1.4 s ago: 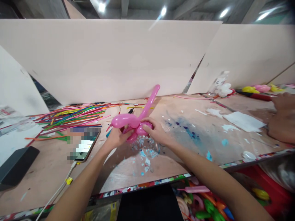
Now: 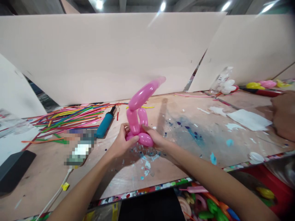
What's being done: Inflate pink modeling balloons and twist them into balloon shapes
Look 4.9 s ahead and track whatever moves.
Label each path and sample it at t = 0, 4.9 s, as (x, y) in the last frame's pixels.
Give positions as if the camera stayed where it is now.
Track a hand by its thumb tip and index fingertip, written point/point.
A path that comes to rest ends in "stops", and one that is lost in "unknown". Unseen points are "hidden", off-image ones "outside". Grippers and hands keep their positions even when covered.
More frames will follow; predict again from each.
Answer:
pink modeling balloon: (136, 120) (123, 128)

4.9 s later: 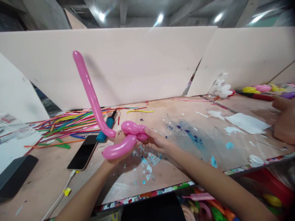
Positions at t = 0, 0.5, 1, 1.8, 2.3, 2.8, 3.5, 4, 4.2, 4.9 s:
pink modeling balloon: (125, 132) (127, 127) (135, 128) (126, 125) (128, 127) (127, 121) (130, 125) (126, 120) (130, 124) (120, 122)
right hand: (143, 130)/(138, 132) (143, 134)/(142, 130) (143, 144)/(140, 132) (139, 142)/(137, 128) (145, 133)/(143, 123) (147, 124)/(146, 121) (144, 132)/(146, 123) (150, 125)/(150, 116) (148, 129)/(145, 118) (142, 138)/(138, 137)

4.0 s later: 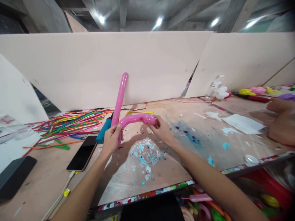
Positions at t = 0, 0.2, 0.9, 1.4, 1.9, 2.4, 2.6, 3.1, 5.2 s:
pink modeling balloon: (125, 121) (129, 125) (119, 123) (112, 134) (105, 146) (103, 147) (104, 146) (103, 151) (107, 151)
left hand: (122, 125)/(123, 133) (131, 137)/(126, 123) (125, 128)/(125, 138) unknown
right hand: (149, 125)/(149, 117) (147, 129)/(144, 119) (141, 138)/(137, 137) (146, 135)/(142, 132) (143, 132)/(140, 132) (149, 123)/(145, 130) (145, 127)/(143, 133) (141, 131)/(140, 134) (139, 137)/(141, 147)

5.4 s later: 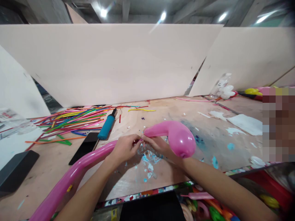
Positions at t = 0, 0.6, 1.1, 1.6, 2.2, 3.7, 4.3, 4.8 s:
pink modeling balloon: (110, 147) (106, 146) (103, 139) (97, 158) (91, 155) (89, 142) (89, 161) (90, 161)
left hand: (141, 141)/(143, 143) (133, 140)/(135, 140) (137, 142)/(136, 131) (139, 141)/(138, 138) (136, 142)/(138, 143) (130, 135)/(130, 124) (141, 142)/(136, 134) (139, 143)/(138, 142)
right hand: (142, 136)/(143, 143) (148, 123)/(149, 125) (144, 130)/(147, 139) (142, 135)/(144, 145) (141, 137)/(142, 143) (148, 126)/(150, 130) (143, 133)/(146, 136) unknown

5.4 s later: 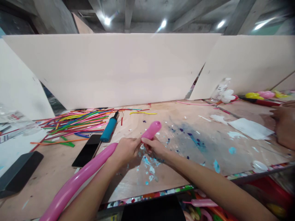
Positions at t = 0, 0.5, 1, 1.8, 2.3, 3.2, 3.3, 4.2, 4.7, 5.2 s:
pink modeling balloon: (97, 162) (92, 161) (91, 171) (91, 173) (88, 177) (88, 176) (88, 176) (88, 178) (87, 178) (95, 163)
left hand: (141, 145)/(140, 146) (140, 143)/(135, 137) (142, 147)/(140, 140) (140, 147)/(139, 149) (139, 145)/(137, 147) (142, 148)/(139, 145) (142, 148)/(138, 146) (142, 145)/(141, 146) (140, 144)/(138, 144) (136, 140)/(130, 138)
right hand: (142, 137)/(146, 144) (148, 130)/(152, 137) (142, 139)/(148, 143) (142, 145)/(146, 145) (144, 134)/(147, 140) (141, 142)/(142, 145) (141, 143)/(142, 146) (142, 140)/(145, 148) (142, 138)/(146, 144) (164, 117)/(163, 121)

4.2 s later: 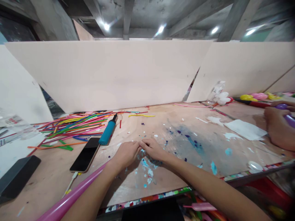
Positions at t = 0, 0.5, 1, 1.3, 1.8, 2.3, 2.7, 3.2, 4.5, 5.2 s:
pink modeling balloon: (85, 182) (85, 182) (93, 166) (95, 167) (96, 168) (102, 158) (104, 158) (107, 160) (133, 141) (138, 142)
left hand: (140, 147)/(139, 149) (138, 146)/(136, 147) (134, 143)/(128, 140) (137, 146)/(133, 144) (139, 150)/(139, 151) (138, 147)/(133, 141) (138, 149)/(134, 141) (140, 147)/(135, 142) (134, 146)/(129, 143) (138, 147)/(135, 144)
right hand: (140, 143)/(143, 151) (140, 141)/(144, 146) (161, 119)/(160, 123) (143, 133)/(141, 137) (139, 139)/(142, 147) (147, 130)/(149, 140) (139, 141)/(144, 150) (141, 139)/(145, 146) (151, 126)/(156, 131) (146, 133)/(147, 140)

